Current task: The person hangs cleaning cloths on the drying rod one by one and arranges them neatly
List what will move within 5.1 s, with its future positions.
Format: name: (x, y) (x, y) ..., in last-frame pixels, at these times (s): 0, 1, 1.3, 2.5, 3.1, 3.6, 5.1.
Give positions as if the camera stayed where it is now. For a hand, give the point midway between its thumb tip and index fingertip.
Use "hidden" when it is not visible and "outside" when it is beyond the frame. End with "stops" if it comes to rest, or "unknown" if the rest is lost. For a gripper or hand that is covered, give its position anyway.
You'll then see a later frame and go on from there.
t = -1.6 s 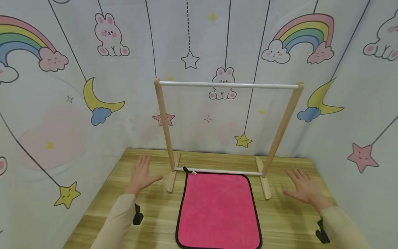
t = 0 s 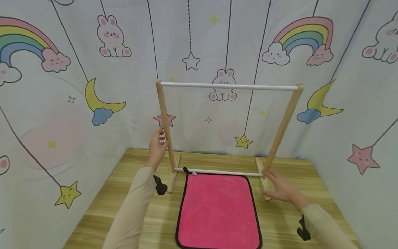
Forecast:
pink cleaning cloth with black trim: (218, 210) (218, 210) (218, 210) (217, 209) (217, 209) (216, 208) (226, 171)
right hand: (258, 180) (229, 178) (221, 179) (210, 187) (210, 186) (211, 185) (218, 153)

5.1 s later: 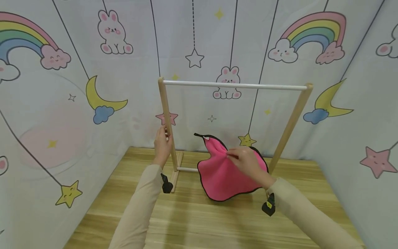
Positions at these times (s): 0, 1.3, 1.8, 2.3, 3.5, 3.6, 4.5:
pink cleaning cloth with black trim: (230, 173) (227, 124) (234, 100) (234, 105) stops
right hand: (222, 154) (223, 94) (230, 65) (227, 79) (230, 84) (232, 85) (233, 84)

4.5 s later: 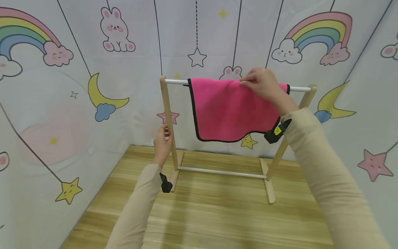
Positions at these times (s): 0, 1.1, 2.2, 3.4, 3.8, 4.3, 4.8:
pink cleaning cloth with black trim: (235, 107) (237, 109) (240, 108) (240, 103) stops
left hand: (168, 130) (199, 127) (192, 107) (186, 93) (189, 105) (192, 112) (188, 113)
right hand: (236, 84) (241, 84) (280, 108) (283, 102) (280, 106) (284, 105) (277, 117)

